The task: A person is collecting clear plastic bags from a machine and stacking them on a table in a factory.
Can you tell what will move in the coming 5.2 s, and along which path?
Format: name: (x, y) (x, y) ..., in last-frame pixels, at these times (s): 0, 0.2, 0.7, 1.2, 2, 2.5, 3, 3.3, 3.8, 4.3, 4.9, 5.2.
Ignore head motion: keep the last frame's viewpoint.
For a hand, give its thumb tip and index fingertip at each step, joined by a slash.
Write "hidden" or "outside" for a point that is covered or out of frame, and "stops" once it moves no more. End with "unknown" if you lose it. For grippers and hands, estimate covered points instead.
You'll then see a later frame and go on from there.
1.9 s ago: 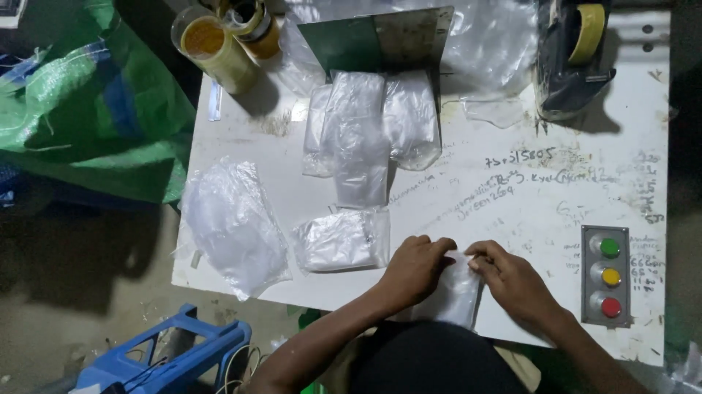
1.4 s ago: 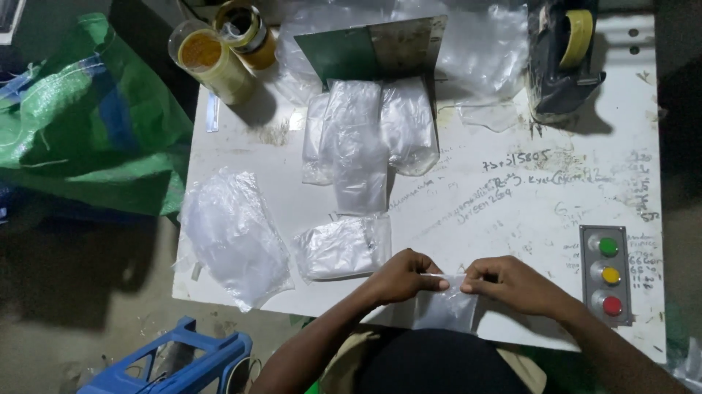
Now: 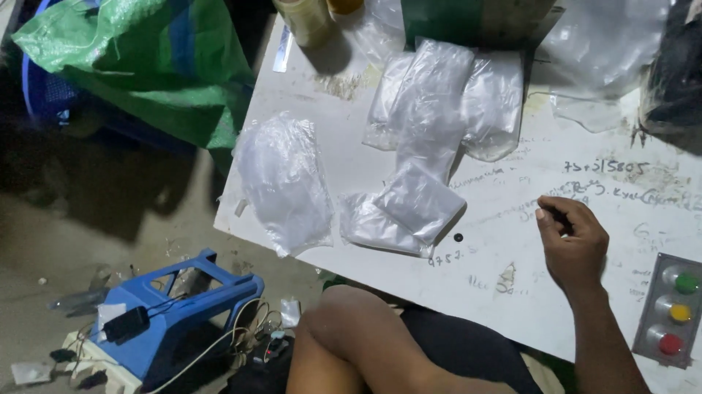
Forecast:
folded packet of clear bags: (420, 202) (420, 202) (408, 220) (490, 219) hidden hidden hidden hidden hidden hidden hidden hidden
packet of clear bags with open flap: (375, 227) (375, 227) (372, 215) (400, 243) (367, 177) (364, 186) stops
stack of clear plastic bags: hidden hidden hidden hidden outside outside outside outside outside (414, 104) (486, 265) (553, 226)
stack of clear plastic bags: (603, 46) (603, 46) (603, 46) (603, 46) (603, 46) (603, 46) (603, 46) (603, 46) (597, 39) (594, 135) (596, 148) (596, 148)
left hand: outside (462, 320)/(466, 325) (368, 236)/(374, 240) (376, 236)/(375, 232) (376, 175)/(331, 135) (357, 45)/(351, 59) outside/(362, 27) outside outside (423, 125)/(418, 105) (499, 284)/(481, 254) (507, 231)/(503, 215)
right hand: (542, 212)/(543, 201) (541, 215)/(542, 202) (412, 233)/(438, 192) (480, 238)/(504, 214) (521, 236)/(518, 216) (596, 166)/(602, 154) (673, 67)/(644, 81) outside/(667, 11) (582, 43)/(602, 26) (557, 209)/(580, 144) (518, 249)/(506, 245) (528, 245)/(530, 233)

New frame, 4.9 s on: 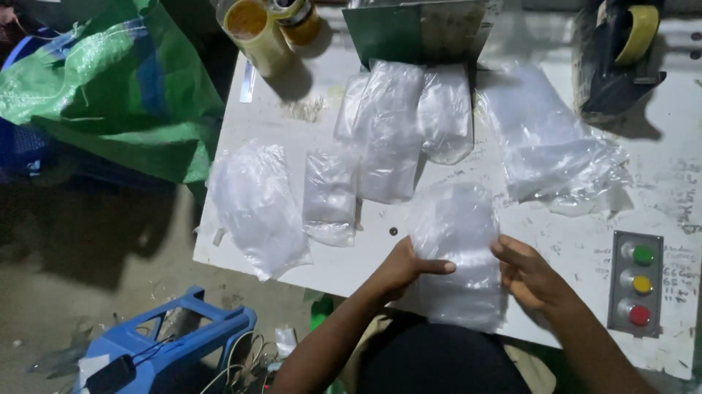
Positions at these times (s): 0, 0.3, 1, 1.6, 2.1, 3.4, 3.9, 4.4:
stack of clear plastic bags: (457, 254) (509, 208) (459, 234) (464, 232) (460, 244) (510, 272) (501, 262) (509, 241)
single clear wrapper bag: hidden hidden hidden hidden hidden (484, 236) (488, 255) (506, 240)
left hand: (468, 269)/(451, 243) (466, 215)/(461, 202) (441, 229)/(426, 197) (456, 236)/(451, 217) (325, 223)/(315, 218) (444, 233)/(442, 237) (451, 248)/(443, 248) (464, 244)/(464, 229)
right hand: (482, 234)/(474, 233) (490, 228)/(491, 217) (452, 278)/(448, 236) (463, 252)/(468, 233) (458, 257)/(467, 236) (513, 288)/(510, 256) (515, 273)/(519, 254) (518, 249)/(511, 229)

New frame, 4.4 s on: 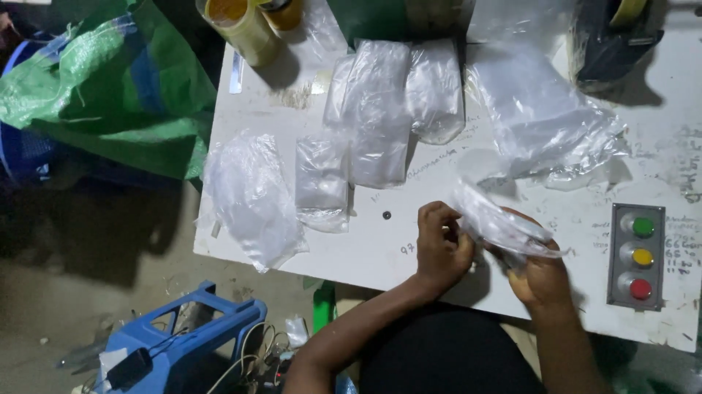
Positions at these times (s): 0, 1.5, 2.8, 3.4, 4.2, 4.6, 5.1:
stack of clear plastic bags: (502, 224) (384, 213) stops
stack of clear plastic bags: (540, 115) (542, 116) (522, 216) (508, 213) (482, 224) (499, 216) (638, 206)
single clear wrapper bag: (499, 224) (384, 213) stops
single clear wrapper bag: hidden hidden hidden hidden hidden (253, 198) (472, 214)
left hand: (457, 231)/(455, 216) (400, 219)/(392, 189) (509, 205)/(515, 200) (489, 201)/(476, 179) (451, 227)/(448, 213) (262, 228)/(261, 232) (464, 203)/(469, 220)
right hand: (511, 232)/(504, 212) (486, 168)/(502, 137) (530, 221)/(522, 202) (491, 249)/(497, 216) (474, 241)/(480, 225) (488, 224)/(496, 214) (638, 216)/(654, 203)

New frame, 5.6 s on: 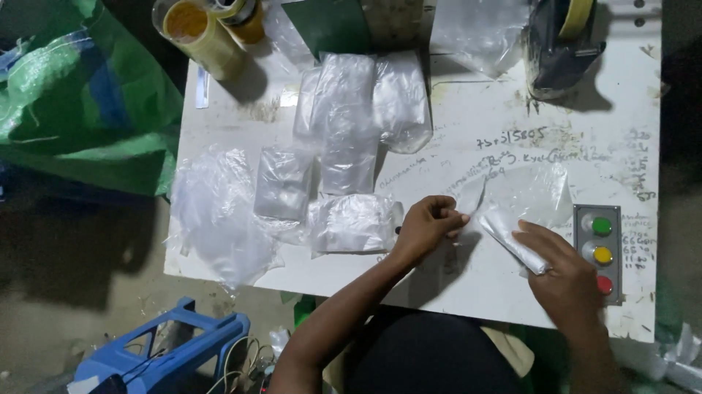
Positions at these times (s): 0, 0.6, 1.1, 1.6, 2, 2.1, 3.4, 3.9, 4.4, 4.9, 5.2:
stack of clear plastic bags: (513, 242) (490, 243) (514, 220) (492, 200) (472, 192) (461, 201) (526, 224) (460, 265) (453, 283) (449, 242) (431, 182)
single clear wrapper bag: (521, 197) (496, 218) (497, 194) (492, 200) (474, 194) (463, 202) (526, 224) (461, 260) (453, 283) (449, 242) (431, 182)
left hand: (467, 217)/(456, 203) (488, 223)/(475, 224) (489, 225)/(509, 214) (511, 240)/(516, 240) (499, 260)/(507, 251) (489, 261)/(495, 253) (489, 225)/(488, 226) (464, 245)/(457, 230) (451, 255)/(444, 257) (442, 222)/(436, 224) (427, 189)/(424, 186)
right hand: (527, 269)/(517, 230) (504, 253)/(508, 234) (513, 230)/(518, 216) (510, 215)/(514, 206) (498, 224)/(499, 237) (495, 213)/(481, 235) (521, 260)/(521, 259) (475, 245)/(474, 228) (467, 257)/(477, 256) (518, 173)/(512, 170) (600, 14)/(577, 37)

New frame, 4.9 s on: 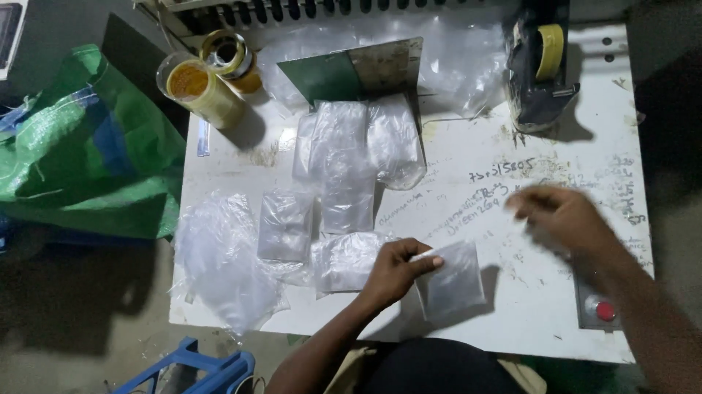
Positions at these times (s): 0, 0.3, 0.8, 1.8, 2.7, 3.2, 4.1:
stack of clear plastic bags: (348, 262) (348, 262) (348, 262) (348, 257) (445, 300) (443, 311) (411, 238)
stack of clear plastic bags: (451, 280) (428, 225) (451, 225) outside hidden hidden hidden
single clear wrapper bag: (348, 262) (348, 262) (348, 262) (348, 257) (445, 300) (443, 311) (411, 238)
single clear wrapper bag: (451, 280) (428, 225) (451, 225) outside hidden hidden hidden
left hand: (443, 261)/(436, 262) (425, 232)/(422, 229) (457, 242)/(457, 236) (369, 291)/(377, 285) (431, 273)/(428, 263) (434, 287)/(426, 274) (424, 258)/(424, 258)
right hand: (511, 208)/(505, 204) (571, 59)/(553, 79) (521, 183)/(516, 190) outside (444, 277)/(442, 262) (441, 288)/(452, 293) (524, 161)/(524, 160)

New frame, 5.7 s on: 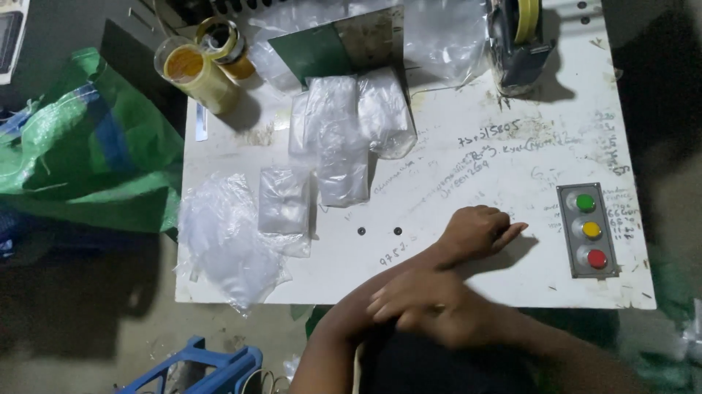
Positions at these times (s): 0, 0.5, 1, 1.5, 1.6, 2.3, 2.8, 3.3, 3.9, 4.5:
stack of clear plastic bags: (274, 44) (274, 44) (274, 44) (274, 44) (274, 44) (266, 34) (306, 132) (427, 241) (425, 230) (420, 215)
stack of clear plastic bags: (444, 44) (444, 44) (444, 44) (444, 44) (444, 44) (456, 43) (462, 113) (472, 124) stops
left hand: (522, 229)/(495, 236) (517, 232)/(510, 228) (510, 208)/(500, 215) (222, 69)/(242, 81) (222, 58)/(248, 78) (285, 51)/(278, 52) (317, 156)/(302, 131) (375, 212)/(386, 232) (420, 250)/(420, 245) (383, 215)/(358, 202)

